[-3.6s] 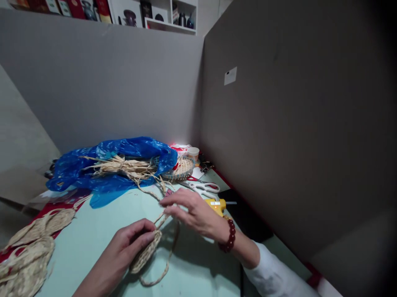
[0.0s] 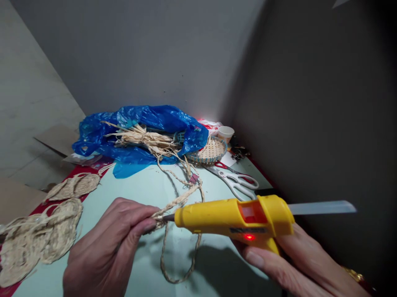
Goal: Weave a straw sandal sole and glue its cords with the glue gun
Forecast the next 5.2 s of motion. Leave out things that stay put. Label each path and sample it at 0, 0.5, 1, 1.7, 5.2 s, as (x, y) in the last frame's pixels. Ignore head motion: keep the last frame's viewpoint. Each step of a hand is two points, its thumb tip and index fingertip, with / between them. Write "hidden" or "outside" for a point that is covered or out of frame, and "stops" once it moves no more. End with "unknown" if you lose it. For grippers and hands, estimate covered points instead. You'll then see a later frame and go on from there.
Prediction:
yellow hot glue gun: (236, 220) (239, 221) (238, 221) (236, 222) (218, 211)
woven straw sole with trailing braid: (155, 223) (154, 225) (152, 227) (150, 229) (146, 221)
left hand: (148, 220)/(159, 214) (148, 220)/(157, 218) (151, 214)/(156, 215) (152, 212)/(152, 209) (155, 202)/(152, 198)

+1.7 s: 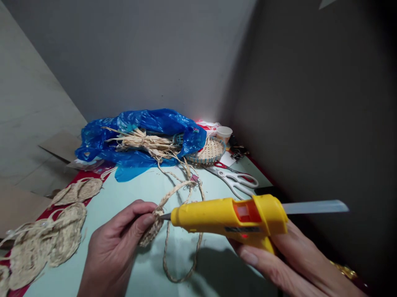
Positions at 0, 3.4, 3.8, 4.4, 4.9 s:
yellow hot glue gun: (233, 219) (216, 209) (259, 209) (256, 214) (256, 214)
woven straw sole with trailing braid: (151, 229) (148, 221) (158, 222) (148, 236) (150, 231)
left hand: (153, 212)/(153, 210) (155, 203)/(153, 199) (165, 211)/(164, 211) (163, 225)/(164, 228) (162, 221)/(158, 226)
right hand: (242, 249)/(228, 230) (225, 230)/(220, 239) (267, 215)/(260, 240) (199, 215)/(194, 204) (183, 216)/(181, 218)

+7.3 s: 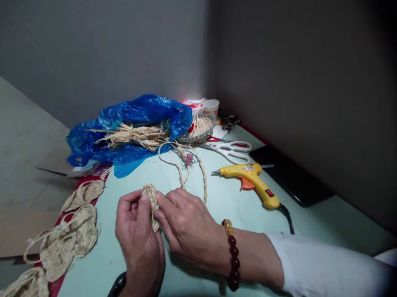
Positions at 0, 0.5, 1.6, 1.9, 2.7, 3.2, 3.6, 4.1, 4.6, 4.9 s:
woven straw sole with trailing braid: (153, 207) (156, 210) (166, 196) (165, 200) (165, 208) (167, 201) (167, 205) (165, 204) (175, 215) (176, 218)
left hand: (149, 191)/(144, 196) (148, 188)/(145, 190) (131, 185)/(125, 181) (141, 186)/(140, 183) (151, 191)/(153, 200) (128, 184)/(120, 180) (134, 186)/(142, 189) (164, 195)/(165, 193) (169, 202)/(168, 201) (164, 202)/(163, 201)
right hand: (159, 213)/(154, 205) (165, 211)/(157, 214) (178, 196)/(173, 203) (177, 200)/(171, 207) (176, 207)/(167, 213) (180, 202)/(179, 212) (180, 205)/(180, 217) (175, 204)/(170, 203) (178, 206)/(175, 202) (177, 203)/(186, 213)

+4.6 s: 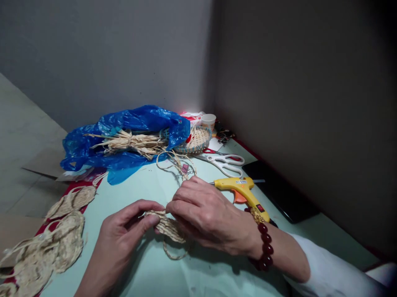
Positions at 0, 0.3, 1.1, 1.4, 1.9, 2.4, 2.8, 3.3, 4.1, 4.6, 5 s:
yellow hot glue gun: (241, 187) (241, 187) (241, 187) (241, 187) (241, 187) (242, 187) (249, 178) (236, 188) (212, 207) (216, 209) (225, 214)
woven straw sole with trailing braid: (167, 227) (168, 230) (169, 248) (174, 263) (176, 259) (167, 230) (159, 240) (164, 236) (167, 239) stops
left hand: (162, 213)/(162, 212) (157, 213)/(156, 212) (160, 219)/(160, 219) (168, 227)/(164, 228) (169, 226)/(167, 216) (153, 214)/(147, 208) (150, 210)/(146, 215) (152, 208)/(150, 209) (155, 211)/(152, 212) stops
right hand: (171, 218)/(168, 213) (170, 215)/(178, 225) (178, 221)/(172, 220) (175, 219)/(169, 216) (177, 214)/(168, 207) (243, 202)/(250, 202) (249, 200)/(246, 206) unknown

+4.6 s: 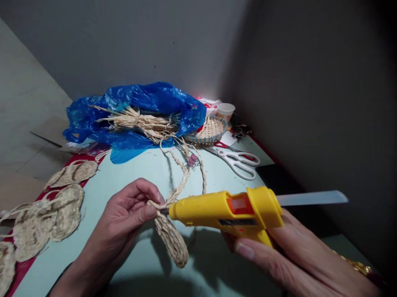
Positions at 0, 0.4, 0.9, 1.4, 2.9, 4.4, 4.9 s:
yellow hot glue gun: (230, 212) (230, 213) (234, 217) (234, 220) hidden (254, 241) (257, 243)
woven straw sole with trailing braid: (171, 238) (171, 238) (172, 239) (171, 242) (169, 240) (166, 235) (164, 231)
left hand: (161, 204)/(158, 200) (161, 203)/(157, 202) (163, 205)/(156, 202) (161, 206)/(153, 204) (163, 207)/(151, 201) (162, 203)/(149, 198) (161, 200)/(148, 195)
right hand: (237, 248)/(239, 255) (221, 224)/(220, 215) (242, 255)/(240, 260) (241, 255)/(227, 245) unknown

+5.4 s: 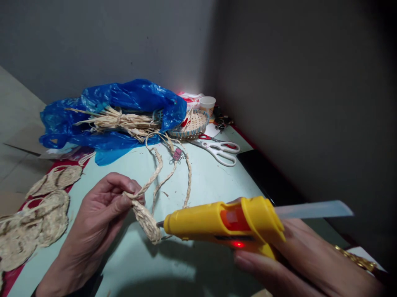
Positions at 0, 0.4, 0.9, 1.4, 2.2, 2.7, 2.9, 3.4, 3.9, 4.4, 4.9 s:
yellow hot glue gun: (228, 224) (226, 222) (220, 218) (234, 180) (228, 173) stops
woven straw sole with trailing braid: (146, 221) (147, 223) (151, 230) (149, 215) (146, 208) (141, 205) (141, 206) (142, 203) (149, 203) (150, 204) (148, 213)
left hand: (140, 194)/(129, 191) (139, 197)/(127, 193) (146, 200)/(132, 197) (139, 195)/(131, 189) (133, 189)/(134, 189) (131, 189)/(129, 186) (134, 188)/(130, 187) (136, 187)/(134, 188) (141, 189)/(145, 193) (137, 187)/(153, 193) (129, 186)/(132, 183)
right hand: (239, 249)/(235, 249) (235, 243)/(230, 248) (229, 245)/(226, 251) (239, 192)/(234, 218) (187, 175)/(175, 170) (159, 197)/(152, 196) (160, 204)/(158, 204) (154, 222)/(158, 211) (163, 211)/(166, 206) (167, 207)/(169, 204) (168, 214)/(163, 205)

